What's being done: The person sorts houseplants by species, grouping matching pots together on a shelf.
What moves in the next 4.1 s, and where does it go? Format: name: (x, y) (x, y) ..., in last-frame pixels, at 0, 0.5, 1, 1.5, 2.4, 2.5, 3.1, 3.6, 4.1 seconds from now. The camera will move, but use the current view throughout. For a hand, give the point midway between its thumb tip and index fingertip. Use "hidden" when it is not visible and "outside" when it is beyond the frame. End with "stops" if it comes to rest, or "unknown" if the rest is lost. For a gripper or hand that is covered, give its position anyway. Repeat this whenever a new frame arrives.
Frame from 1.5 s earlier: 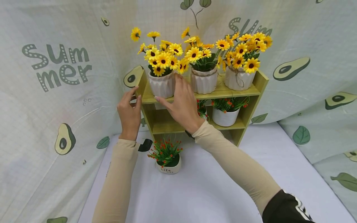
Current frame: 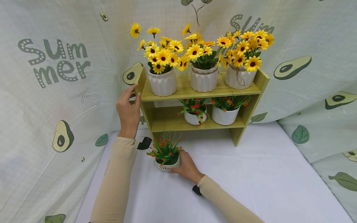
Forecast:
red-flowered grass plant in white lettered pot: (167, 157) (168, 159) (177, 157) (180, 141) (169, 122) (168, 121) (165, 116) stops
right hand: (172, 162) (171, 162) (181, 161) (183, 143) (172, 126) (172, 125) (168, 120) (169, 119) (180, 139)

